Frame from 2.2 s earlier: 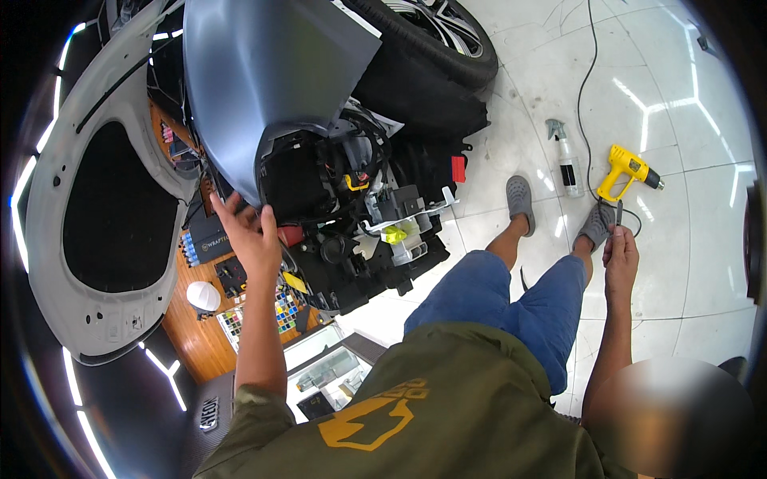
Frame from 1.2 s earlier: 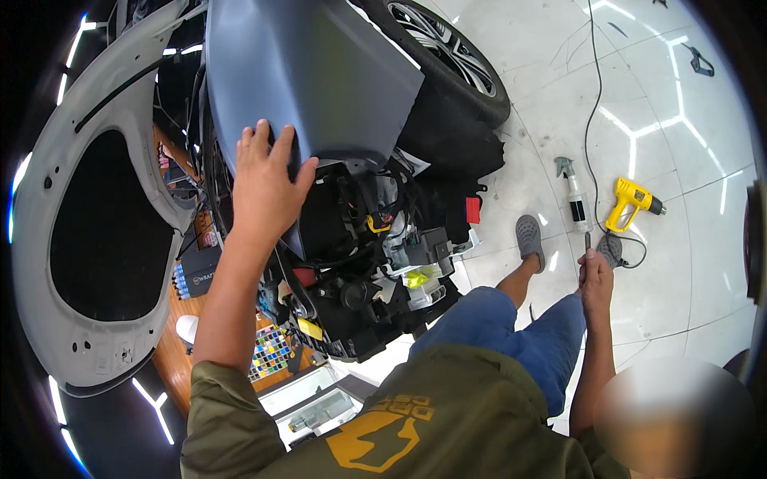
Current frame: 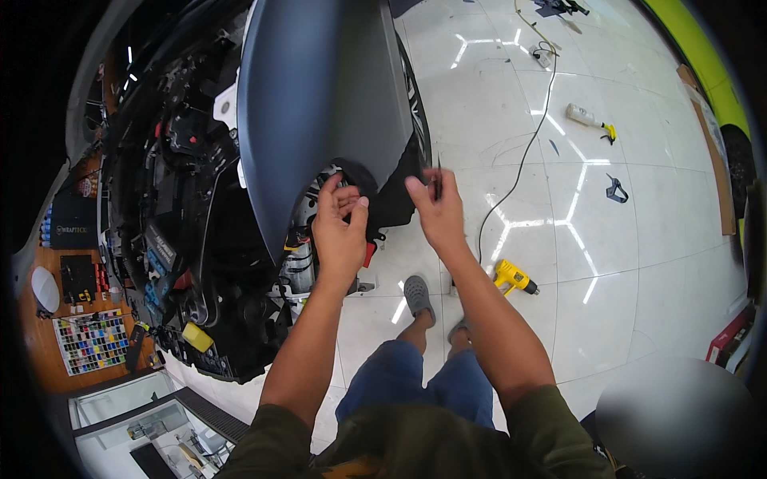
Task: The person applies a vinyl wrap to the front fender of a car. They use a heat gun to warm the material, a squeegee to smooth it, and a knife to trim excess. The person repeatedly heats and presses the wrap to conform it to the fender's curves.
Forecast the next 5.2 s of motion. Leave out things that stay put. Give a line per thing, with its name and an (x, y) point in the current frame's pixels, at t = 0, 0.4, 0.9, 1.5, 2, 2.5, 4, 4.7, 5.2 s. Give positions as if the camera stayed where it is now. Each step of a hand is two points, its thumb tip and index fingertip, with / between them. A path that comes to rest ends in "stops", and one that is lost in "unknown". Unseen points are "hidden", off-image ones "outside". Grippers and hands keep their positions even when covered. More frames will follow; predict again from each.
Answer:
silver snap-off utility knife: (437, 182) (413, 139) (422, 168) (437, 160) (412, 135) (415, 159) (402, 143) (404, 164) (425, 182)
left hand: (362, 202)/(341, 178) (372, 200)/(356, 178) (365, 202)/(340, 179) (371, 196)/(342, 172) (377, 200)/(377, 196) (376, 209)/(372, 201) (379, 218)/(374, 208) (388, 247)/(386, 237) (383, 224)/(372, 203)
right hand: (407, 184)/(427, 176) (370, 174)/(409, 135) (385, 195)/(413, 160) (401, 178)/(425, 151) (373, 175)/(404, 118) (378, 200)/(404, 144) (375, 171)/(384, 142) (375, 188)/(392, 153) (395, 202)/(412, 169)

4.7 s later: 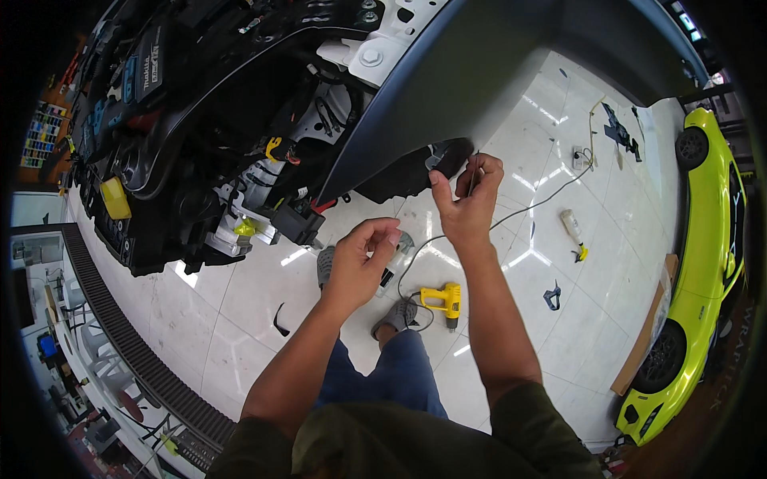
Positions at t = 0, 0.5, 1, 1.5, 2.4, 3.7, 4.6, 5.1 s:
silver snap-off utility knife: (473, 180) (470, 205) (485, 266) (479, 183) (495, 155) (473, 195) (477, 224) (453, 194)
left hand: (394, 236)/(396, 224) (431, 225)/(437, 198) (424, 188)/(409, 148) (428, 180)/(423, 149) (399, 222)/(402, 199) (393, 235)/(396, 220) (446, 138)/(443, 124) (440, 126)/(441, 126)
right hand: (429, 176)/(469, 159) (429, 199)/(467, 184) (461, 259)/(470, 251) (436, 182)/(464, 164) (448, 142)/(480, 128) (475, 169)/(465, 145) (470, 249)/(469, 213) (449, 209)/(443, 183)

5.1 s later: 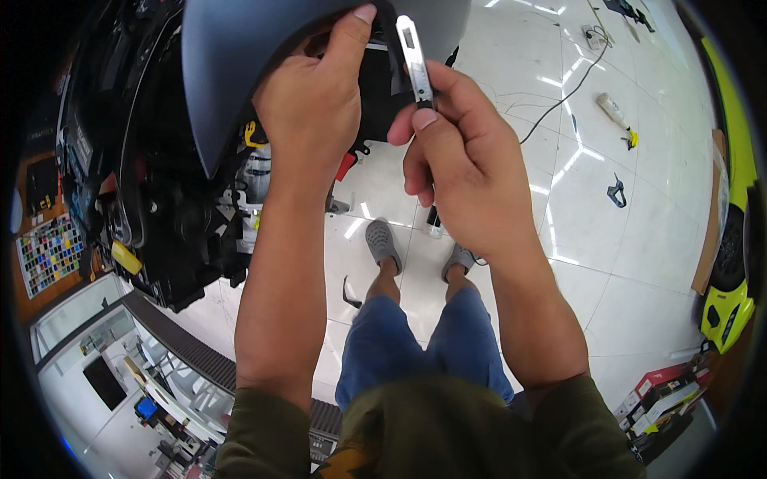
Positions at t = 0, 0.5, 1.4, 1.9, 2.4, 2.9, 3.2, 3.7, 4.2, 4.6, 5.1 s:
silver snap-off utility knife: (419, 81) (399, 65) (383, 57) (377, 57) (353, 51) (489, 217) (558, 296) (628, 287) (673, 206) (664, 118) (660, 118)
left hand: (357, 11)/(360, 11) (360, 23)/(355, 2) (348, 25)/(355, 4) (350, 28)/(357, 9) (302, 49)/(308, 25) (416, 92)/(412, 48) (424, 82)/(391, 42) (426, 73)/(391, 37) (425, 64)/(408, 33) (398, 109)/(379, 80) (415, 89)/(393, 56)
right hand: (420, 101)/(404, 76) (395, 82)/(386, 82) (380, 88)/(370, 70) (369, 88)/(359, 73) (326, 79)/(327, 76) (482, 239)/(477, 230) (556, 306)/(555, 300) (627, 294)/(626, 291) (674, 217)/(672, 213) (669, 127)/(664, 123) (665, 125)/(660, 122)

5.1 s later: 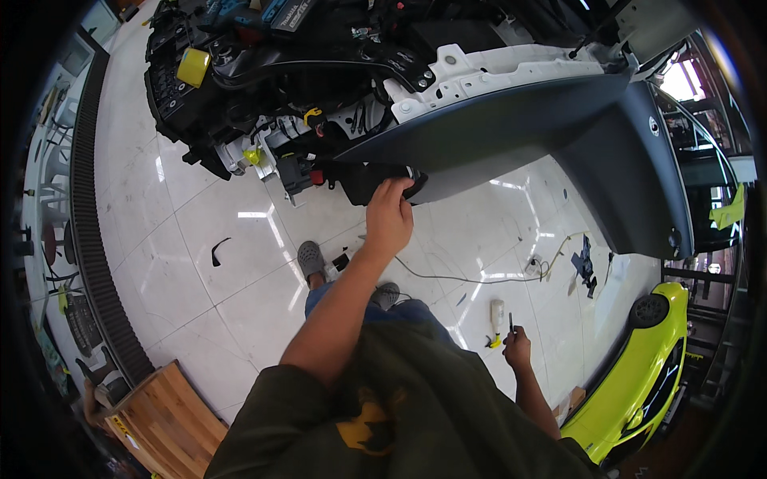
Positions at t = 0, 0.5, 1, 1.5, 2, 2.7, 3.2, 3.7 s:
silver snap-off utility knife: (512, 327) (505, 333) (502, 342) (503, 343) (500, 341) (504, 341) (511, 326) (503, 330)
left hand: (400, 200)/(409, 181) (382, 199)/(395, 187) (402, 187)/(412, 179) (411, 188)/(421, 182) (411, 189)/(420, 177) (416, 179)/(421, 170) (402, 178)/(407, 175) (391, 182)/(398, 173)
right hand: (512, 332)/(511, 330) (503, 339)/(504, 336) (501, 349)/(501, 345) (502, 350)/(502, 347) (500, 348)/(500, 344) (503, 347)/(503, 343) (510, 333)/(510, 330) (501, 335)/(500, 332)

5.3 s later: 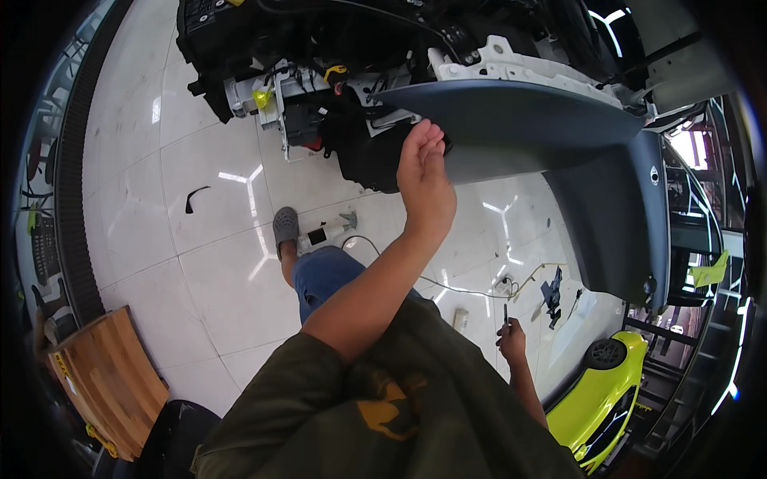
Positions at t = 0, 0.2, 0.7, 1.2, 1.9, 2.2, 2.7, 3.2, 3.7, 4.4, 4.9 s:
silver snap-off utility knife: (506, 316) (506, 326) (506, 308) (506, 324) (494, 316) (490, 319) (486, 326) (481, 303) (476, 332) (485, 312) (453, 308)
left hand: (435, 155)/(430, 129) (434, 140)/(430, 117) (425, 131)/(419, 117) (429, 135)/(421, 113) (420, 129)/(420, 116) (425, 123)/(427, 112) (444, 180)/(445, 143) (449, 185)/(447, 146) (439, 148)/(431, 140) (418, 130)/(423, 137) (426, 152)/(421, 147)
right hand: (505, 326)/(505, 323) (505, 334)/(505, 330) (505, 318)/(506, 311) (505, 332)/(505, 327) (494, 324)/(494, 320) (489, 327)/(489, 322) (487, 333)/(486, 329) (482, 311)/(483, 305) (475, 339)/(474, 335) (486, 319)/(485, 314) (456, 310)/(451, 312)

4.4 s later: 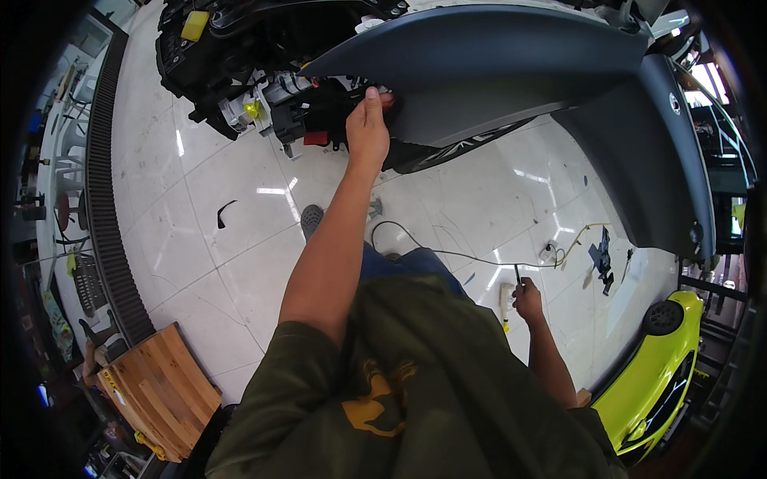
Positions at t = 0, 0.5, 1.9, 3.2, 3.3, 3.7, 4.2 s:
silver snap-off utility knife: (518, 278) (479, 276) (447, 216) (410, 311) (423, 324) (417, 353) (333, 300)
left hand: (374, 91)/(388, 98) (386, 110)/(384, 108) (304, 107)/(323, 101) (281, 60)/(301, 82) (281, 56)/(297, 80) (290, 76)/(293, 64) (307, 217)/(309, 222)
right hand: (518, 286)/(518, 281) (482, 279)/(479, 282) (446, 222)/(442, 225) (407, 317)/(402, 319) (419, 329)/(413, 329) (408, 359)/(412, 349) (341, 304)/(341, 294)

